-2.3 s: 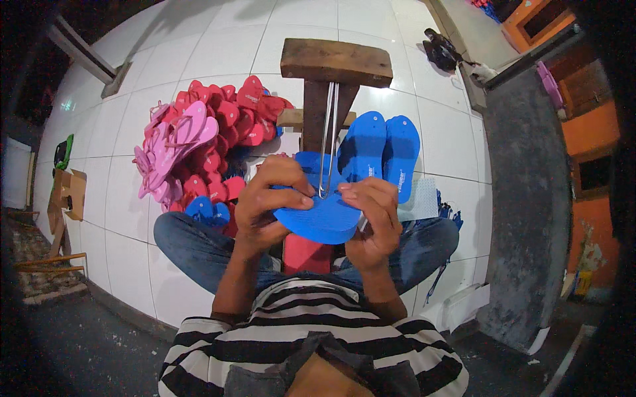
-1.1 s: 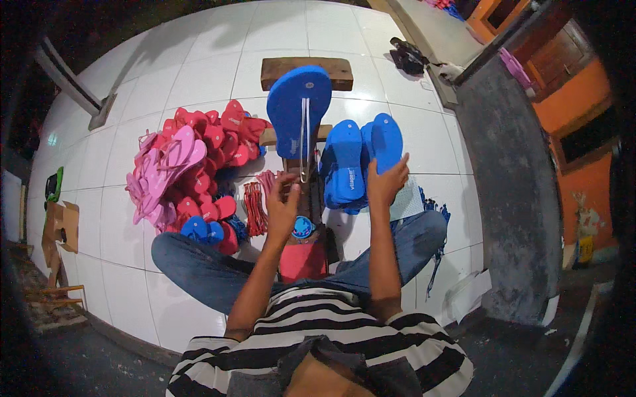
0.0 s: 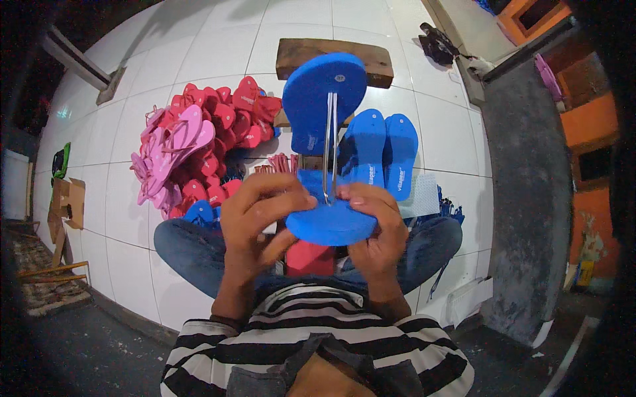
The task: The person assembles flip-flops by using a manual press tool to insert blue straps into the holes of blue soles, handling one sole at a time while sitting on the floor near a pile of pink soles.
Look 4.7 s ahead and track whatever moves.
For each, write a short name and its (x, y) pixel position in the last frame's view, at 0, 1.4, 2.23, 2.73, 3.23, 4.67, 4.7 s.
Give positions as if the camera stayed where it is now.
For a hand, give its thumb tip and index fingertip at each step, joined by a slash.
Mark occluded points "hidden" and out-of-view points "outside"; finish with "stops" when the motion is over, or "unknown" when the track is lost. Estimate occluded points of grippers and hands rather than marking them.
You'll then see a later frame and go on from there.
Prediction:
blue flip-flop sole: (327, 212) (330, 103) stops
small round blue cup: (313, 225) (313, 225) (316, 214) (316, 209) (313, 209) (305, 232) (305, 232)
left hand: (309, 224)/(306, 198) (306, 121)/(287, 113) (314, 227)/(305, 200) (318, 221)/(308, 192) (317, 219)/(304, 192) (297, 204)/(288, 189) (296, 204)/(288, 189)
right hand: (340, 216)/(355, 202) (344, 135)/(377, 113) (318, 233)/(318, 209) (320, 227)/(316, 200) (329, 223)/(326, 198) (324, 157)/(325, 124) (325, 167)/(327, 134)

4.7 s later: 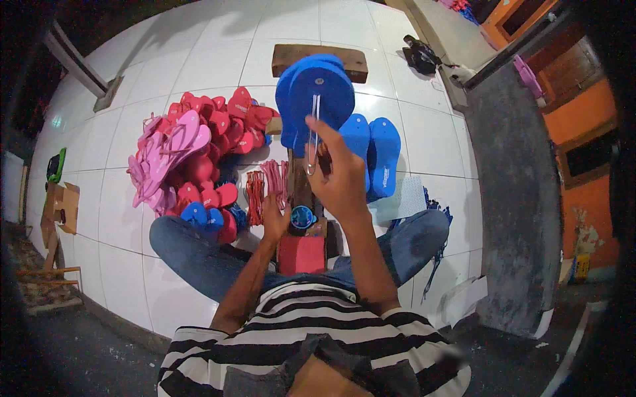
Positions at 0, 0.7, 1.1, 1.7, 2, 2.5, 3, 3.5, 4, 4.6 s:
bundle of blue straps: hidden hidden hidden hidden (243, 185) (260, 190) (277, 198) (275, 204) (273, 202) (275, 212)
left hand: (288, 206)/(280, 192) (280, 201)/(274, 195) (261, 197)/(250, 195) (243, 200)/(227, 198) (248, 197)/(230, 194) (253, 194)/(255, 184) (266, 197)/(277, 197) (270, 194)/(282, 193) (266, 192)/(277, 192) (273, 195)/(283, 203)
right hand: (315, 153)/(317, 122) (301, 194)/(318, 177) (296, 206)/(295, 203) (298, 209)/(297, 205) (307, 206)/(312, 198) (300, 205)/(302, 199) (290, 203)/(290, 192) (291, 206)/(292, 190) (286, 209)/(284, 195) (291, 213)/(292, 219)

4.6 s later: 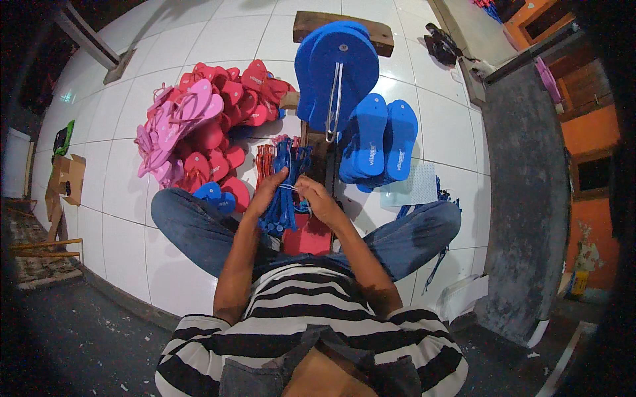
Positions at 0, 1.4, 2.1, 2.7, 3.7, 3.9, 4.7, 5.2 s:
bundle of blue straps: (283, 187) (356, 199) (360, 208) (360, 210) (362, 209) (360, 216) stops
blue flip-flop strap: hidden hidden hidden hidden (396, 194) (434, 189) (349, 188) (318, 197)
left hand: (283, 169)/(293, 178) (352, 220)/(349, 211) (353, 203)/(344, 195) (349, 200)/(345, 189) (368, 225)/(364, 220) (362, 236)/(359, 231) (351, 200)/(346, 187) (318, 208)/(315, 199)
right hand: (300, 189)/(301, 195) (365, 207)/(370, 196) (362, 213)/(367, 207) (351, 202)/(353, 189) (411, 171)/(403, 175) (462, 176)/(451, 175) (356, 174)/(347, 173) (325, 193)/(326, 187)

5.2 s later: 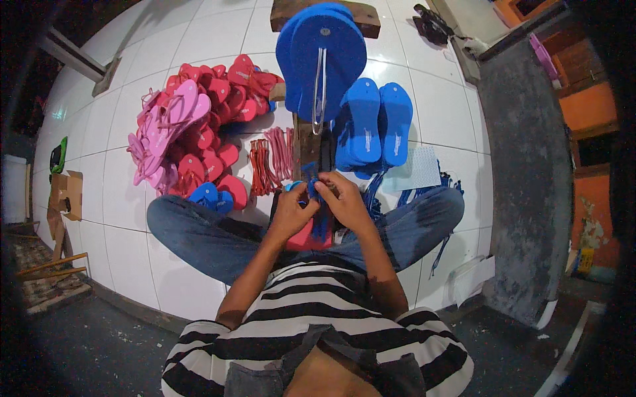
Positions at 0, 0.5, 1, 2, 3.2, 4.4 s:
blue flip-flop strap: (314, 189) (318, 180) (339, 174) (331, 173) (285, 144) (311, 129)
blue flip-flop strap: (321, 220) (309, 218) (302, 232) (311, 231) (303, 231) (303, 231)
left hand: (315, 200)/(311, 191) (315, 193)/(308, 185) (290, 191)/(294, 202) (313, 211)/(313, 202) (279, 128)/(283, 134) (298, 118)/(292, 90)
right hand: (320, 185)/(321, 178) (322, 181)/(321, 175) (337, 173)/(332, 176) (327, 161)/(317, 152) (313, 168)/(293, 179) (335, 135)/(337, 123)

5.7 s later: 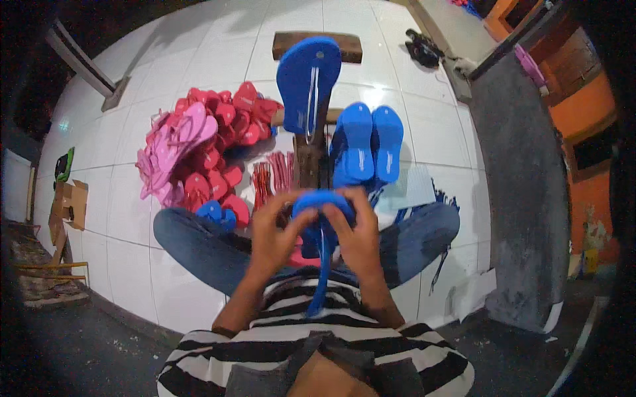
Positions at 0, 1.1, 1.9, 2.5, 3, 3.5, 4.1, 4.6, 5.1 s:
blue flip-flop sole: (322, 214) (316, 189) (328, 117) (320, 89) (320, 92) (320, 92) (320, 92) (326, 92) (318, 117)
blue flip-flop strap: (324, 268) hidden (318, 202) (316, 184) (316, 175) (324, 155) (290, 167) (301, 170) (303, 184)
left hand: (308, 212)/(304, 197) (294, 192)/(295, 171) (305, 126)/(291, 115) (303, 77)/(298, 81) (309, 203)/(311, 203) (296, 166)/(293, 155) (275, 103)/(272, 93) (317, 82)/(306, 61) (288, 98)/(304, 92)
right hand: (323, 214)/(336, 197) (319, 185)/(319, 168) (318, 145)/(356, 109) (328, 94)/(385, 69) (326, 198)/(328, 196) (349, 171)/(350, 156) (316, 151)/(314, 145) (315, 136)/(312, 138) (324, 112)/(339, 72)

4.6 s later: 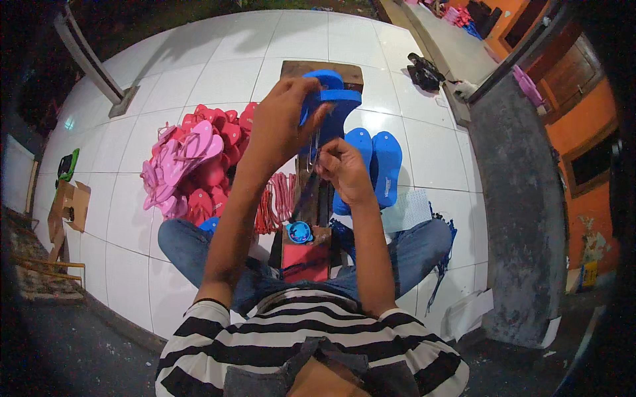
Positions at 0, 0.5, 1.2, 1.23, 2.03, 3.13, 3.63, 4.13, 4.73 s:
blue flip-flop sole: (333, 114) (325, 139) (331, 241) (330, 244) (299, 213) (300, 198) (307, 111) (309, 117) (309, 117)
blue flip-flop strap: (306, 189) (309, 204) (308, 231) (308, 232) (308, 253) hidden hidden (298, 166) (338, 203)
left hand: (325, 105)/(314, 84) (297, 120)/(312, 114) (326, 222)/(324, 212) (324, 218)/(322, 207) (289, 181)/(282, 170) (303, 212)/(282, 185) (313, 105)/(280, 71) (287, 199)/(295, 190) (334, 221)/(346, 206)
right hand: (321, 156)/(317, 158) (331, 135)/(346, 96) (325, 239)/(329, 204) (323, 234)/(332, 199) (299, 242)/(304, 235) (324, 194)/(335, 184) (326, 131)/(336, 135) (316, 171)/(302, 175) (364, 216)/(365, 217)

